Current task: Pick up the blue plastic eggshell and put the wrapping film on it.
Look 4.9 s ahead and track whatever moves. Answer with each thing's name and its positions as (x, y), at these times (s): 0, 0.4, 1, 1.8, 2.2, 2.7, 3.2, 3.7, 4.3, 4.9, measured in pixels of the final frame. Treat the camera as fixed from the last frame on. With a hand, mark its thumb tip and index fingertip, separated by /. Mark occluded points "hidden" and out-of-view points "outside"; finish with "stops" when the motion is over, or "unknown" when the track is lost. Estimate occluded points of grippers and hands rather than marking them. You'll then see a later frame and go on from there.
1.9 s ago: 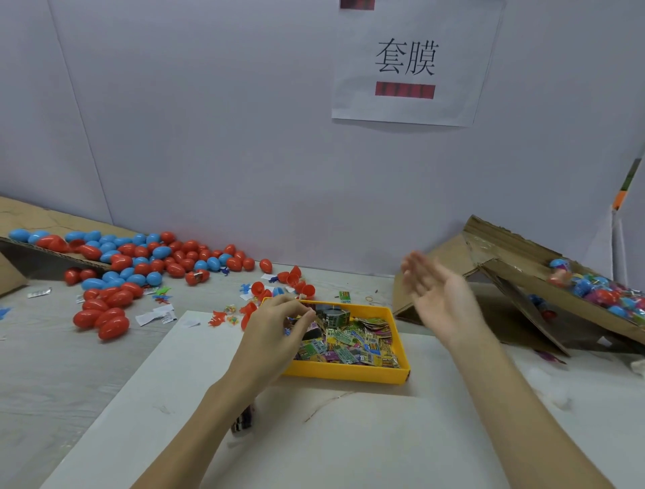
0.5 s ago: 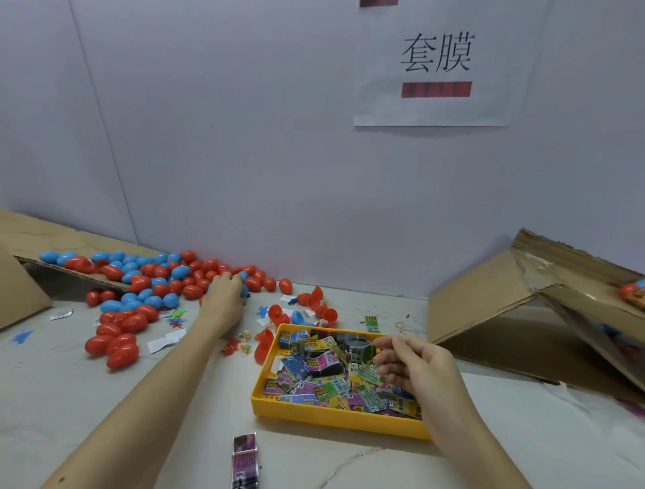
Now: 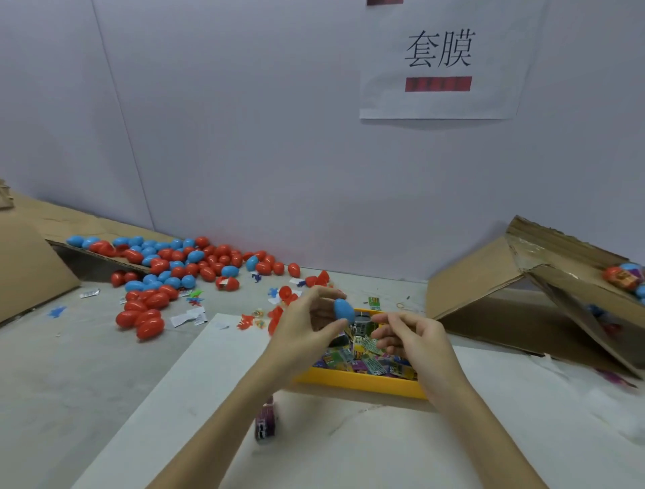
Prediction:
blue plastic egg: (344, 311) (356, 325) (353, 327) (335, 322) (330, 324) (332, 327) (333, 329) (342, 331) (345, 337) (344, 320)
green printed wrapping film: hidden hidden hidden hidden (367, 362) (373, 341) (373, 332) (369, 332) (365, 335) (362, 318)
left hand: (345, 320)/(343, 296) (348, 324)/(352, 297) (338, 314)/(348, 313) (342, 322)/(341, 306) (339, 323)/(338, 307) (342, 323)/(345, 308) (342, 330)/(348, 315) (349, 336)/(348, 314) (350, 338)/(351, 317) (348, 327)/(347, 303)
right hand: (392, 313)/(373, 319) (355, 340)/(355, 303) (354, 328)/(355, 320) (380, 333)/(374, 329) (361, 359)/(372, 355) (373, 338)/(372, 337) (373, 333)/(374, 324) (369, 337)/(370, 318) (365, 339)/(365, 314) (360, 325)/(368, 312)

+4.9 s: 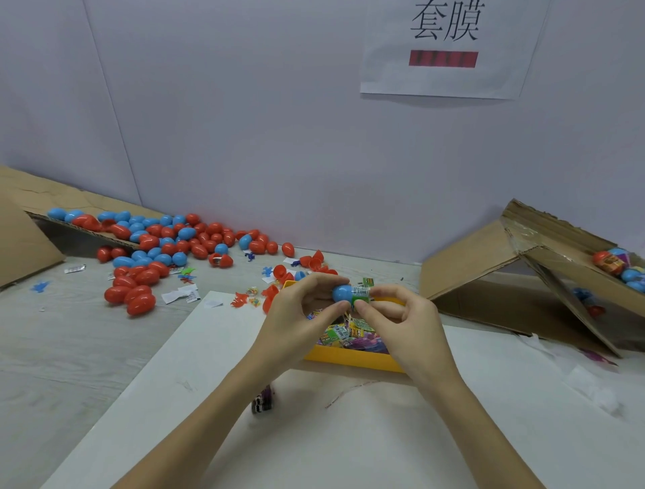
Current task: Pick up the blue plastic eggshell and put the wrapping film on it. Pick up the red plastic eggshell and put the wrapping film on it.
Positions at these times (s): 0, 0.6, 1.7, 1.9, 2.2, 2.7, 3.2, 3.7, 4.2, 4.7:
blue plastic egg: (345, 295) (342, 292) (343, 296) (348, 298) (350, 293) (352, 292) (357, 303) (357, 311) (577, 252) hidden
green printed wrapping film: (360, 295) (356, 290) (355, 299) (359, 302) (360, 302) (356, 303) (359, 307) (352, 314) hidden hidden
left hand: (346, 304)/(345, 280) (345, 298)/(343, 276) (347, 311)/(339, 269) (350, 311)/(345, 280) (349, 305)/(352, 274) (346, 302)/(357, 275) (346, 304)/(359, 279) (346, 328)/(359, 297) (339, 316)/(340, 311) (246, 277)/(245, 272)
right hand: (357, 302)/(366, 289) (359, 300)/(362, 284) (371, 292)/(357, 288) (366, 292)/(355, 290) (362, 296)/(353, 292) (357, 293)/(340, 294) (358, 294)/(338, 301) (348, 312)/(350, 305) (486, 231)/(449, 235) (383, 298)/(367, 304)

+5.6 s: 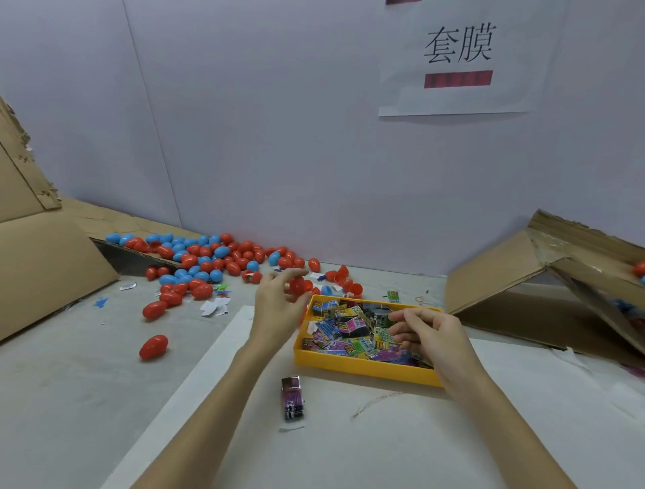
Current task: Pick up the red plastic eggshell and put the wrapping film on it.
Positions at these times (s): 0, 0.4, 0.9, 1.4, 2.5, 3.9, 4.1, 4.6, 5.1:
red plastic egg: (297, 286) (381, 324) (370, 311) (357, 315) (351, 325) (376, 324) (376, 323) (374, 321) (375, 318)
green and white printed wrapping film: hidden hidden hidden (388, 342) (377, 319) (388, 315) (385, 313) stops
left hand: (312, 290)/(307, 268) (379, 329)/(383, 305) (362, 302)/(372, 287) (366, 306)/(365, 289) (376, 322)/(372, 317) (377, 326)/(375, 302) (377, 323)/(372, 301) (373, 317)/(374, 307) (377, 320)/(372, 299)
right hand: (407, 312)/(391, 318) (388, 319)/(384, 309) (388, 325)/(384, 314) (388, 337)/(393, 333) (380, 325)/(378, 319) (392, 314)/(386, 317) (388, 318)/(389, 311) (391, 315)/(390, 302) (387, 318)/(388, 306)

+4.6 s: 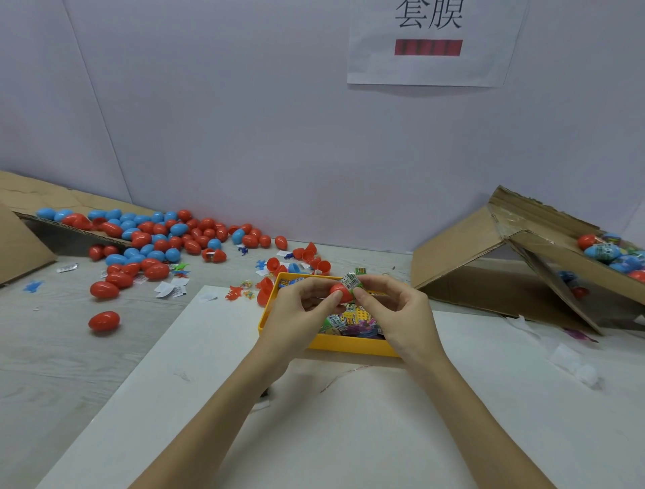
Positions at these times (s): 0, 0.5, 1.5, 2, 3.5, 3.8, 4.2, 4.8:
green and white printed wrapping film: (351, 281) (352, 285) (354, 286) (355, 291) (355, 297) (358, 297) (348, 290) (351, 292)
left hand: (340, 292)/(341, 282) (344, 295)/(339, 273) (351, 295)/(350, 260) (344, 289)/(349, 264) (341, 314)/(348, 285) (345, 312)/(350, 285) (350, 301)/(343, 271) (341, 295)/(344, 279)
right hand: (358, 289)/(357, 277) (354, 292)/(355, 280) (357, 279)/(342, 282) (354, 282)/(341, 285) (331, 296)/(352, 289) (333, 297)/(354, 290) (358, 287)/(345, 294) (360, 285)/(346, 288)

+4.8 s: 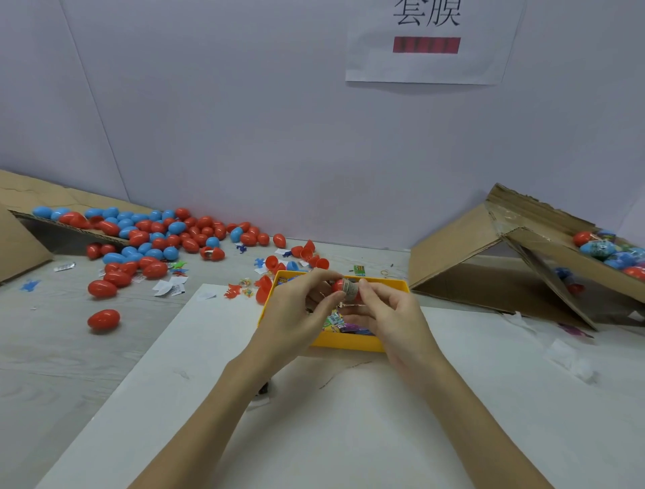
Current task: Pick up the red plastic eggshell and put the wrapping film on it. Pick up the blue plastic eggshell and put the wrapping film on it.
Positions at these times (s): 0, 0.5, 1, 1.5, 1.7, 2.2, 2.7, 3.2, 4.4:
red plastic egg: (345, 288) (506, 206) hidden hidden hidden hidden hidden hidden hidden
green and white printed wrapping film: (351, 289) (513, 207) hidden hidden hidden hidden hidden hidden hidden
blue plastic egg: (170, 254) (170, 254) (170, 254) (216, 253) (236, 253) (288, 253) (343, 292) (349, 292) (327, 283)
left hand: (341, 292)/(343, 276) (327, 279)/(335, 271) (286, 268)/(291, 271) (193, 253)/(184, 239) (183, 256)/(184, 247) (283, 246)/(282, 241) (333, 278)/(338, 279) (350, 293)/(350, 281) (328, 284)/(338, 271)
right hand: (359, 283)/(345, 286) (480, 209)/(449, 204) (385, 278)/(367, 287) (384, 279)/(367, 284) (383, 280)/(366, 286) (382, 280)/(365, 287) (354, 293)/(350, 284) (358, 287)/(355, 282) (361, 295)/(356, 295)

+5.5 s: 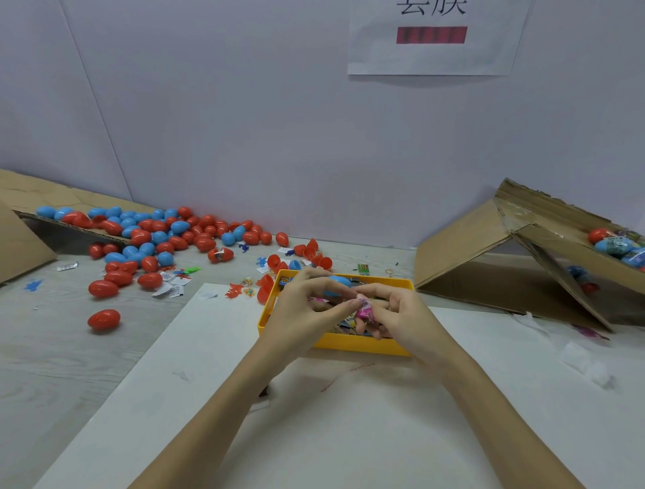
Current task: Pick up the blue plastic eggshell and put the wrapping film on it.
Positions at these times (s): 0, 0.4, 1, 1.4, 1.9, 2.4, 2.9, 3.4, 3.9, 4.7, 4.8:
blue plastic egg: (338, 285) (327, 282) (341, 287) (344, 295) (344, 297) (344, 296) (350, 287) (353, 280) (352, 278) (340, 284) (345, 285)
purple printed wrapping film: (365, 310) (358, 295) (365, 292) (361, 294) (355, 288) (355, 288) (361, 290) (363, 284) (356, 288) (335, 280) (343, 284)
left hand: (359, 301)/(357, 292) (346, 288)/(344, 288) (345, 291)/(344, 269) (351, 300)/(344, 282) (350, 301)/(342, 280) (351, 301)/(344, 278) (352, 299)/(349, 264) (357, 292)/(352, 257) (343, 283)/(346, 251) (343, 275)/(344, 267) (331, 270)/(347, 269)
right hand: (359, 298)/(345, 292) (371, 273)/(350, 285) (371, 277)/(363, 293) (368, 281)/(358, 290) (358, 293)/(356, 286) (357, 292)/(355, 285) (368, 275)/(355, 280) (369, 274)/(352, 276) (354, 275)/(341, 282) (350, 286)/(348, 276) (356, 286)/(352, 279)

